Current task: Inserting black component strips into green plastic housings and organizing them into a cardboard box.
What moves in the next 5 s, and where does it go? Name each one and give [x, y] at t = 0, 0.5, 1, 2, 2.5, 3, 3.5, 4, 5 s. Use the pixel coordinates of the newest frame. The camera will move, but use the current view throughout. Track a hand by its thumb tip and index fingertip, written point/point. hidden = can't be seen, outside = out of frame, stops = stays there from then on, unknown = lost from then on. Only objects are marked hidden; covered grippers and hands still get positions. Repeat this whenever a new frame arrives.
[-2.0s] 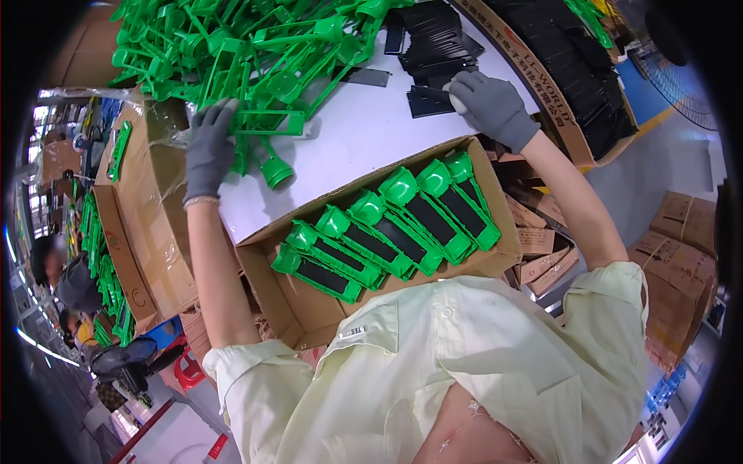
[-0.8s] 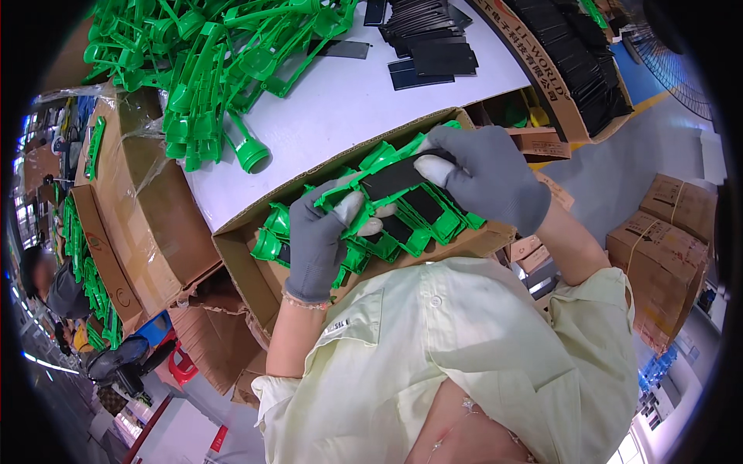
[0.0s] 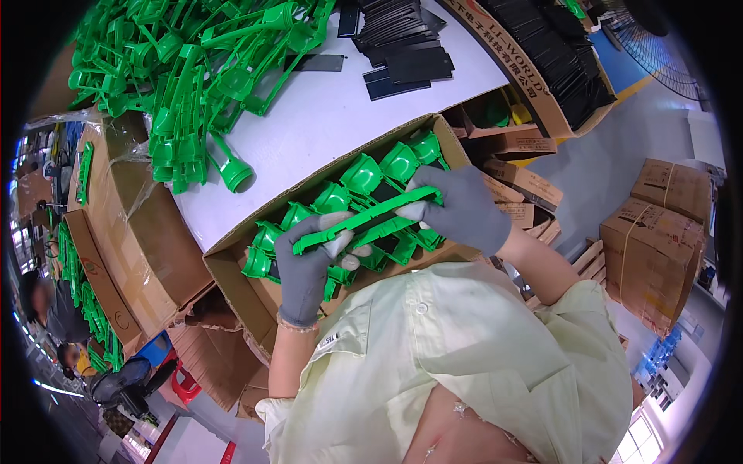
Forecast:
green plastic housing: [366, 223] [269, 276] [265, 270] [265, 270] [265, 270] [265, 270] hidden hidden hidden
black strip: [377, 223] [275, 278] [271, 272] [271, 272] [271, 272] [271, 272] hidden hidden hidden
green plastic housing: hidden hidden [171, 135] [333, 189] [350, 232] [276, 285] [252, 269] stops
black strip: hidden [411, 69] [410, 62] [356, 185] [364, 231] [284, 283] [263, 280] stops
green plastic housing: hidden hidden hidden hidden hidden hidden hidden [165, 104] [297, 172]
black strip: hidden hidden hidden hidden hidden hidden hidden [411, 73] [373, 142]
left hand: [345, 233]/[345, 215] [248, 261]/[237, 249] [194, 144]/[177, 136] [324, 214]/[326, 190] [333, 247]/[331, 227] [265, 293]/[265, 276] [166, 192]/[160, 187] [172, 118]/[156, 97] [297, 210]/[298, 188]
right hand: [406, 211]/[410, 194] [418, 78]/[417, 57] [416, 70]/[421, 54] [379, 169]/[375, 152] [392, 215]/[397, 202] [392, 160]/[378, 126] [415, 73]/[402, 49] [414, 82]/[402, 60] [398, 111]/[387, 104]

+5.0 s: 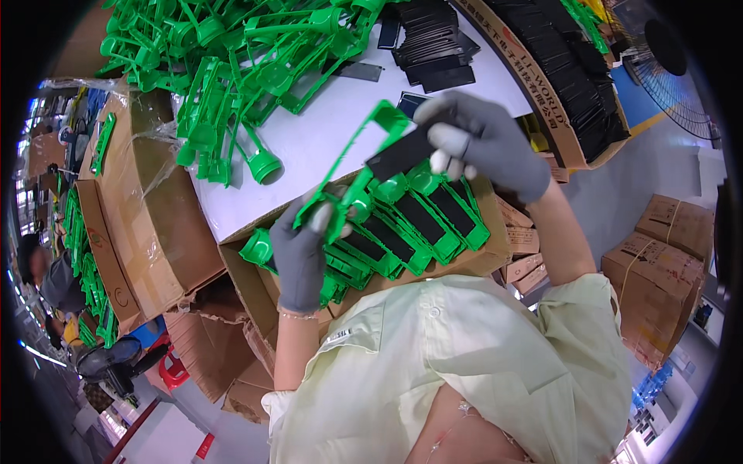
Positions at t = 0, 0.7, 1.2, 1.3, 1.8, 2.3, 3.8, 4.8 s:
green plastic housing: [348, 168] [380, 198] [371, 245] [364, 255] [296, 261] [284, 255] stops
black strip: [404, 152] [398, 195] [382, 245] [372, 257] [304, 264] [298, 258] stops
green plastic housing: hidden hidden hidden hidden hidden [198, 125] [376, 195] [404, 232]
black strip: hidden hidden hidden hidden [420, 106] [414, 88] [398, 189] [416, 233]
left hand: [323, 209]/[325, 188] [361, 216]/[362, 200] [351, 257]/[353, 240] [339, 262]/[339, 246] [260, 250]/[241, 238] [203, 135]/[186, 130] [341, 212]/[349, 192] [383, 232]/[375, 219]
right hand: [436, 126]/[425, 118] [414, 177]/[408, 165] [407, 238]/[412, 227] [407, 242]/[412, 228] [461, 124]/[423, 119] [444, 89]/[429, 74] [423, 177]/[422, 166] [445, 232]/[451, 212]

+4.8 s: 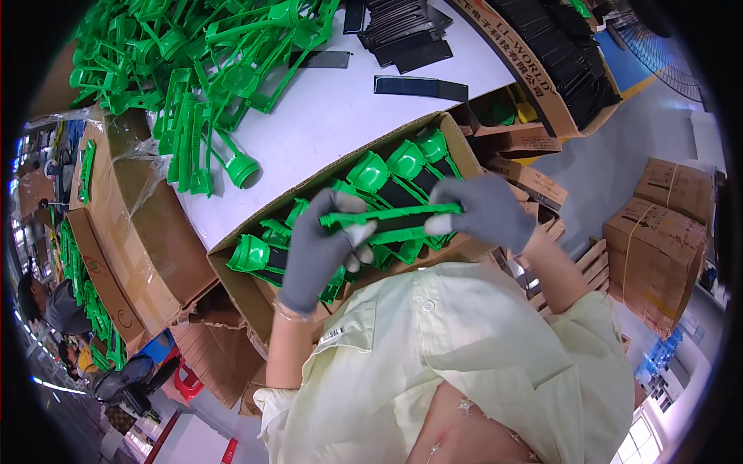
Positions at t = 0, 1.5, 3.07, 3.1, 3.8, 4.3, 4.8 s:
green plastic housing: [389, 223] [343, 243] stops
black strip: [403, 222] [351, 244] stops
green plastic housing: hidden [327, 168] [374, 237] [372, 235] [383, 215] stops
black strip: hidden [349, 164] [383, 238] [383, 236] [391, 215] stops
green plastic housing: [231, 155] [231, 155] [231, 155] [231, 155] [221, 149] [201, 167] [286, 185]
black strip: [452, 90] [452, 90] [452, 90] [452, 90] [430, 84] [432, 86] [374, 158]
left hand: [367, 226]/[358, 213] [304, 205]/[302, 182] [356, 239]/[347, 231] [356, 237]/[346, 231] [247, 185]/[222, 150] [202, 193]/[194, 173] [258, 226]/[255, 199]
right hand: [433, 218]/[438, 196] [373, 145]/[363, 130] [412, 231]/[424, 218] [410, 231]/[423, 216] [454, 91]/[457, 71] [450, 91]/[458, 74] [405, 140]/[397, 134]

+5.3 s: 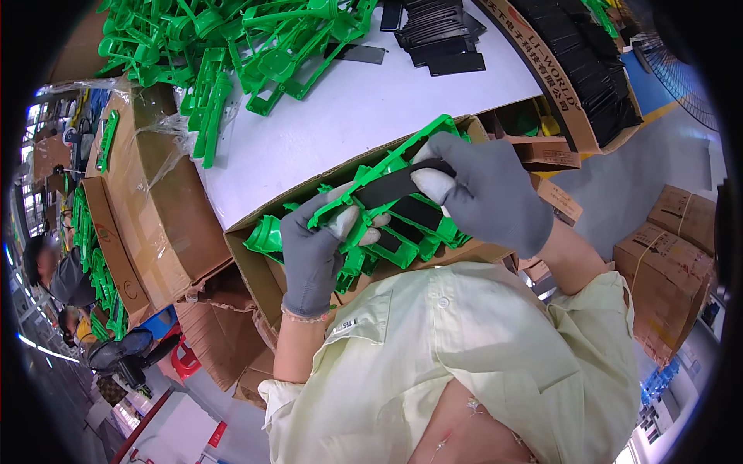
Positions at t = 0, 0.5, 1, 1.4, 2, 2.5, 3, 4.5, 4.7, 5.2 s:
green plastic housing: [381, 180] [408, 206] [442, 196] [449, 192] stops
black strip: [401, 183] [417, 209] [449, 203] [452, 197] stops
green plastic housing: hidden hidden hidden [278, 57] [275, 77] [248, 138] [369, 153] [376, 238] [391, 212] [391, 212]
black strip: hidden hidden hidden [448, 70] [441, 76] [437, 65] [404, 154] [386, 238] [399, 218] [399, 218]
green plastic housing: hidden hidden hidden hidden hidden [335, 90] [335, 90] [335, 90] [335, 90] [289, 81]
left hand: [351, 212]/[357, 183] [385, 216]/[389, 195] [429, 189]/[404, 146] [306, 81]/[279, 55] [247, 107]/[242, 100] [233, 169]/[224, 148] [343, 186]/[346, 162] [364, 227]/[357, 207] [340, 182]/[319, 148] [357, 100]/[359, 96]
right hand: [420, 175]/[421, 159] [448, 195]/[455, 170] [492, 163]/[496, 149] [449, 78]/[448, 60] [449, 78]/[447, 63] [448, 83]/[450, 72] [426, 139]/[420, 121] [451, 166]/[457, 138] [447, 75]/[442, 52] [460, 70]/[450, 56]

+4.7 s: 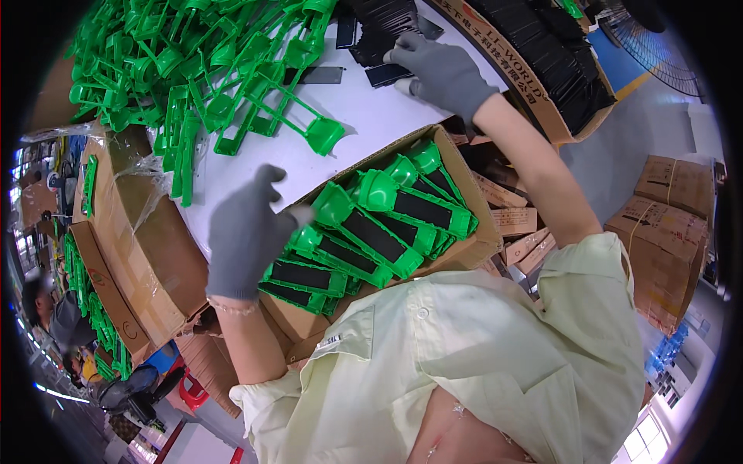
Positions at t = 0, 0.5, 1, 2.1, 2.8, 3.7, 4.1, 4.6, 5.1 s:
green plastic housing: [418, 205] [418, 205] [418, 205] hidden hidden [402, 198] hidden hidden hidden
green plastic housing: [367, 231] [367, 231] [367, 231] [367, 231] [367, 231] [367, 231] [346, 253] [366, 235] [366, 235]
black strip: [374, 235] [374, 235] [374, 235] [374, 235] [374, 235] [374, 235] [353, 255] [372, 240] [372, 240]
green plastic housing: [297, 117] [248, 115] [290, 141] [374, 195] [336, 254] [297, 268] [294, 271] [286, 279] [286, 279]
black strip: [390, 73] [391, 75] [414, 55] [386, 200] [347, 252] [306, 269] [301, 274] [291, 284] [291, 284]
bunch of green housings with black strips: [369, 232] [369, 232] [369, 232] [369, 232] [369, 232] [333, 251] [326, 258] [332, 259] [332, 259]
left hand: [309, 210]/[285, 179] [316, 125]/[318, 120] [251, 184]/[244, 164] [355, 220]/[356, 196] [316, 267]/[312, 249] [255, 295]/[223, 264] [286, 284]/[240, 265] [237, 245]/[209, 228] [298, 53]/[282, 26]
right hand: [405, 84]/[396, 61] [418, 76]/[405, 63] [426, 74]/[426, 61] [398, 186]/[407, 167] [367, 236]/[382, 212] [412, 227]/[424, 171] [376, 254]/[396, 185] [392, 231]/[402, 175] [429, 80]/[420, 64]

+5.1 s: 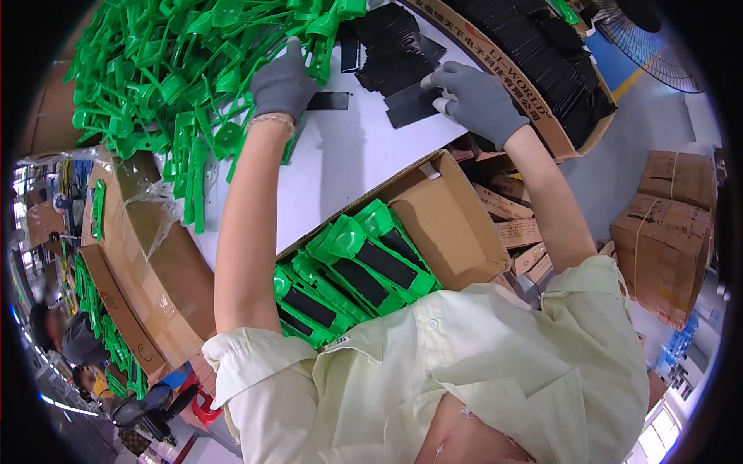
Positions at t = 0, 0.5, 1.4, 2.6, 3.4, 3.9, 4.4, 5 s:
green plastic housing: [296, 75] [269, 162] [387, 218] [411, 237] [417, 209] stops
black strip: [414, 109] [409, 112] [410, 220] [419, 240] [432, 230] [432, 230] [432, 230] hidden
green plastic housing: hidden hidden [286, 125] [286, 125] [263, 121] [371, 209] [391, 218] [403, 242]
black strip: hidden hidden [416, 106] [416, 106] [393, 102] [389, 203] [401, 216] [404, 240]
left hand: [308, 75]/[291, 47] [230, 162]/[230, 141] [364, 242]/[364, 220] [390, 232]/[390, 217] [261, 145]/[251, 144] [345, 232]/[347, 205] [359, 239]/[357, 215] [369, 254]/[368, 231]
right hand: [439, 102]/[430, 85] [412, 123]/[404, 107] [424, 206]/[422, 188] [458, 177]/[454, 152] [411, 93]/[409, 81] [421, 180]/[407, 164] [434, 191]/[420, 184] [432, 206]/[441, 174]

